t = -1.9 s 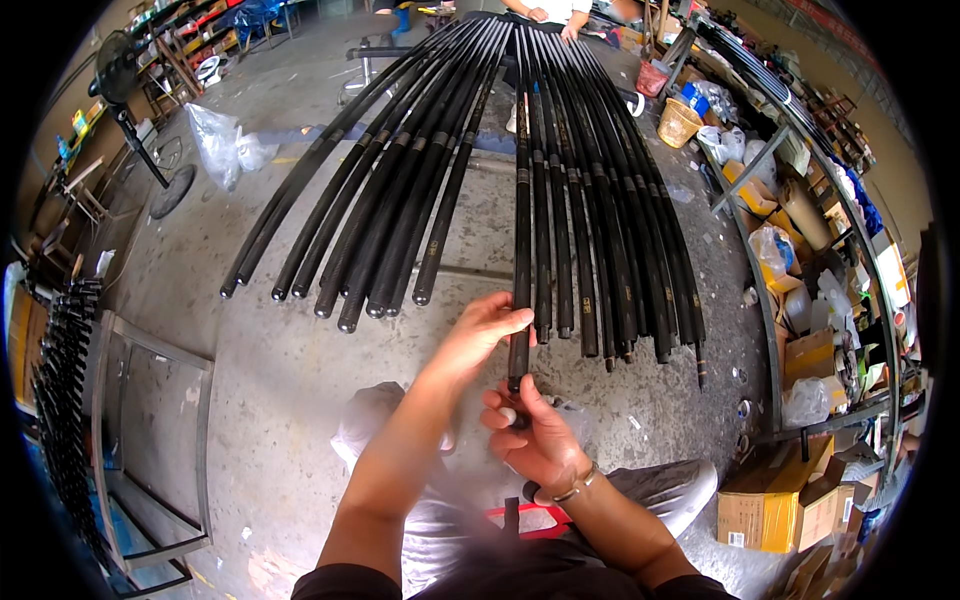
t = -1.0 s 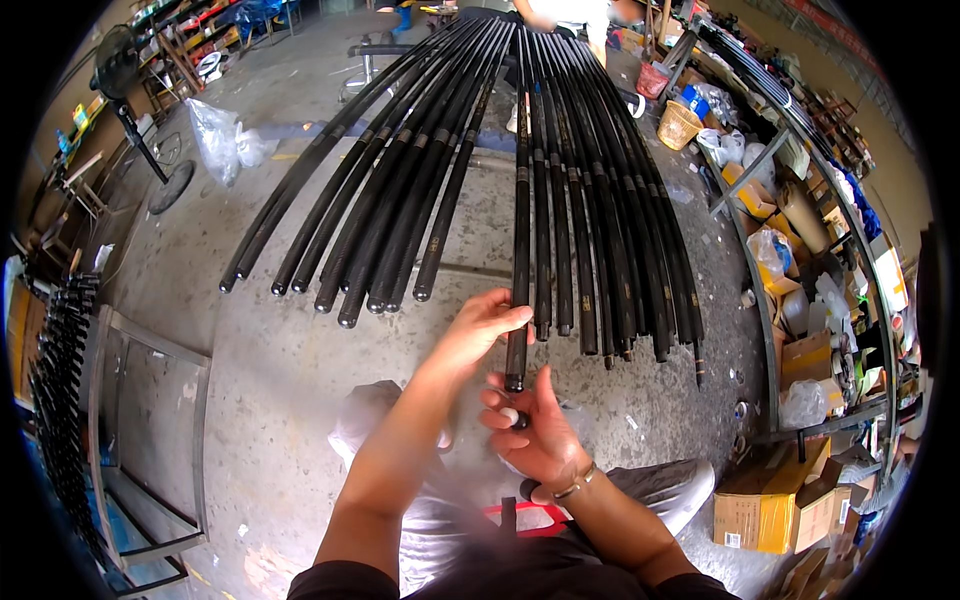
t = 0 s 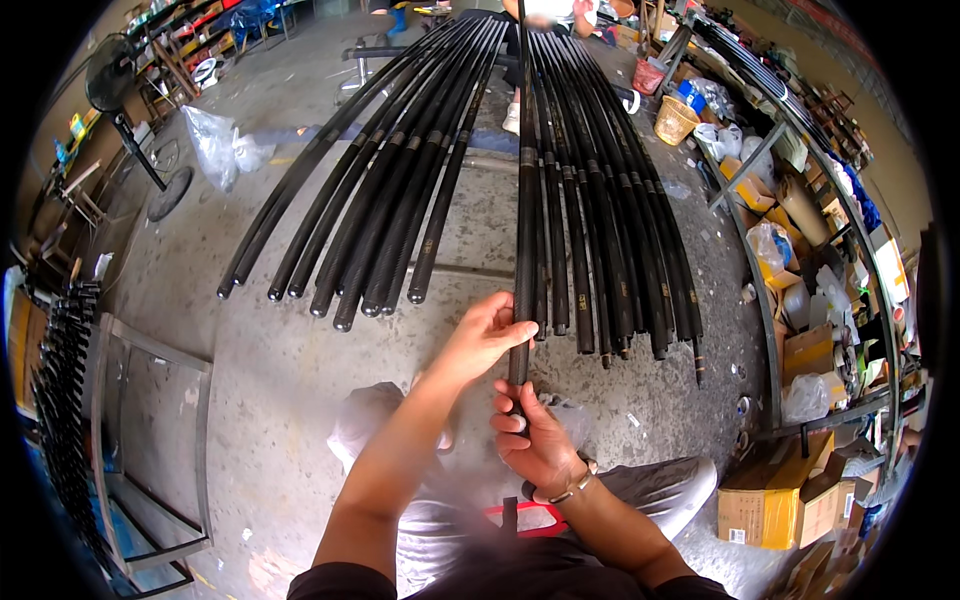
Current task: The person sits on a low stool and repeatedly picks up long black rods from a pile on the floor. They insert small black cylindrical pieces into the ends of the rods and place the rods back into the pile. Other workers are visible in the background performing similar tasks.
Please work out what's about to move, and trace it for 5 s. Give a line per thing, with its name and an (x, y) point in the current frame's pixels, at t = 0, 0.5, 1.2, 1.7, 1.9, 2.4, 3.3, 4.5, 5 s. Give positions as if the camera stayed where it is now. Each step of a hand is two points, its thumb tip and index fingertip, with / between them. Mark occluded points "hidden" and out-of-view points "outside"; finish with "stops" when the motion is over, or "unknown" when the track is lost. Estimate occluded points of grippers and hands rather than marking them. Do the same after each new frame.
long black rod: (526, 157) (524, 143) (555, 144) (561, 150) stops
long black rod: (462, 138) (462, 138) (462, 138) (462, 138) (462, 138) (512, 143) (518, 158) (514, 159) (512, 163)
small black end cap: (518, 408) (525, 407) (562, 444) (535, 471) (541, 467) hidden hidden hidden hidden
small black end cap: (415, 297) (415, 297) (415, 297) (415, 297) (415, 297) (509, 313) (516, 352) (512, 356) (509, 359)
left hand: (536, 328)/(531, 317) (545, 314)/(539, 304) (572, 265)/(546, 269) (488, 260)/(501, 267) (436, 265)/(457, 263) (488, 281)/(480, 248) (520, 290)/(528, 295) stops
right hand: (535, 385)/(500, 387) (541, 385)/(513, 380) (563, 429)/(555, 432) (533, 456)/(529, 458) (540, 452)/(539, 452) (551, 416)/(577, 385) (536, 344)/(505, 353) (544, 345)/(499, 355) (535, 348)/(498, 357)

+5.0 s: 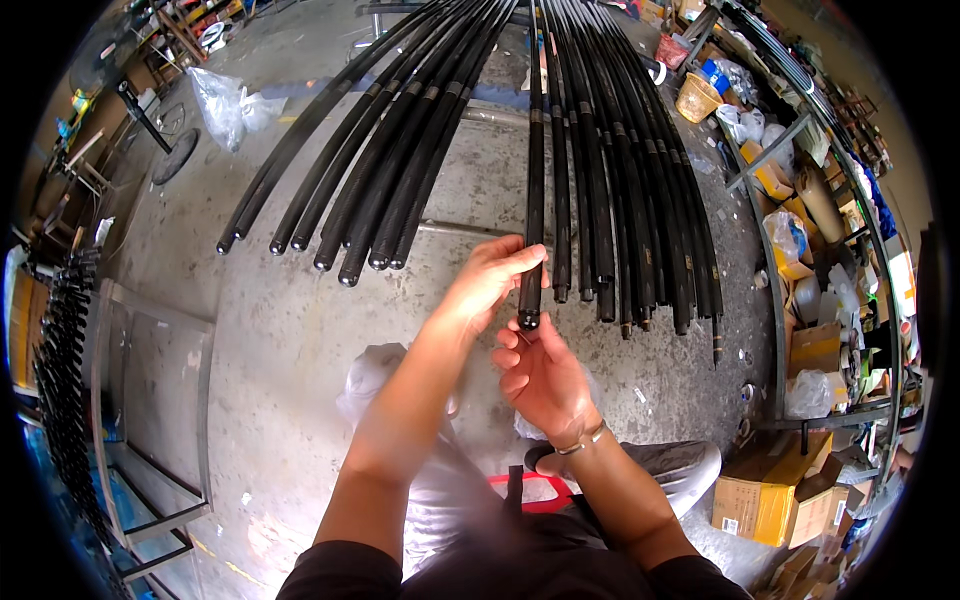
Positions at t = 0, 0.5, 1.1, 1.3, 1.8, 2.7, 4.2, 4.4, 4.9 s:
long black rod: (466, 94) (466, 94) (466, 94) (466, 94) (466, 94) (466, 94) (510, 116) (509, 116) (500, 118)
small black end cap: (528, 321) (528, 320) (528, 324) (528, 325) (518, 327) (521, 357) (493, 357) (494, 360) (483, 367)
left hand: (543, 245)/(546, 256) (545, 245)/(548, 255) (546, 247)/(546, 258) (545, 248)/(546, 257) (543, 250)/(545, 256) (540, 253)/(533, 259) (499, 239)/(520, 245) (498, 237)/(518, 245) (497, 222)/(506, 248)
right hand: (554, 311)/(514, 319) (554, 313)/(513, 322) (560, 310)/(514, 325) (561, 305)/(513, 324) (547, 315)/(510, 322) (541, 322)/(501, 319) (520, 313)/(472, 329) (514, 312)/(475, 333) (506, 325)/(463, 344)

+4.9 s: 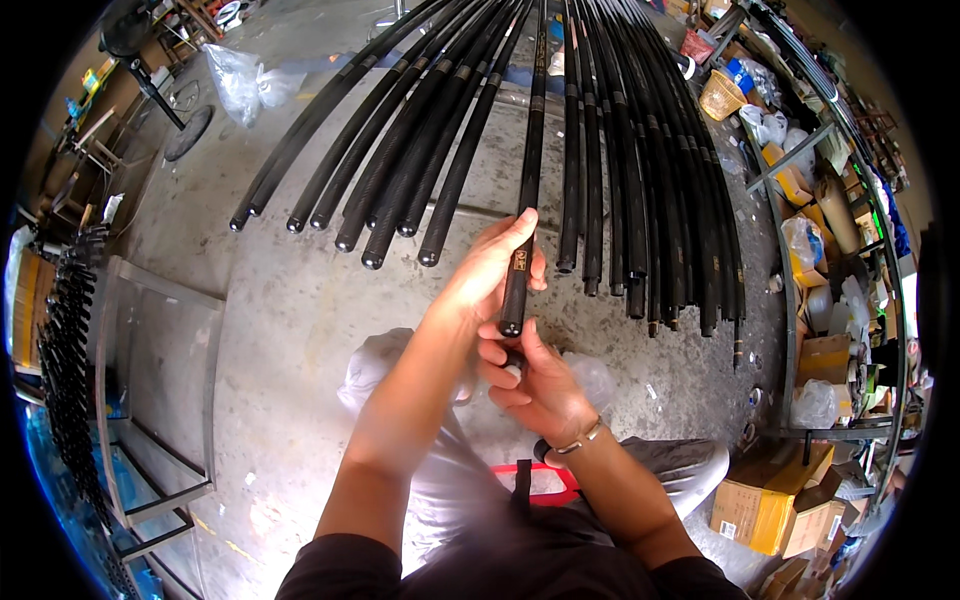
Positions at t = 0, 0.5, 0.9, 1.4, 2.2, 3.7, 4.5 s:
long black rod: (537, 103) (548, 109) (551, 108) (551, 109) (553, 110) (554, 110) (560, 96)
small black end cap: (514, 361) (526, 365) (534, 368) (530, 366) (529, 369) hidden hidden
small black end cap: (510, 328) (527, 335) (525, 335) (530, 338) (530, 343) (535, 365) (538, 379)
left hand: (532, 210)/(538, 238) (557, 217)/(553, 243) (556, 219)/(552, 248) (556, 220)/(552, 245) (559, 222)/(555, 249) (569, 231)/(560, 248) (567, 205)/(559, 223)
right hand: (538, 318)/(491, 335) (543, 326)/(508, 343) (557, 323)/(508, 337) (564, 325)/(512, 341) (564, 327)/(516, 339) (554, 336)/(510, 339) (550, 347)/(520, 347)

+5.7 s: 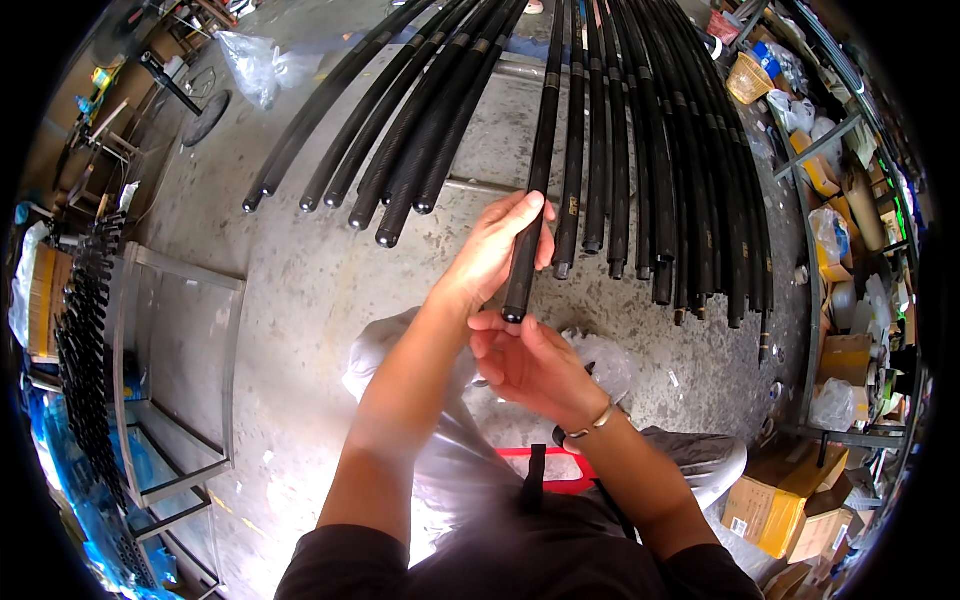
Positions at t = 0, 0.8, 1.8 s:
left hand: (538, 192)/(549, 218) (562, 201)/(559, 224) (559, 202)/(557, 221)
right hand: (532, 316)/(478, 324) (554, 312)/(505, 321) (554, 309)/(507, 324)

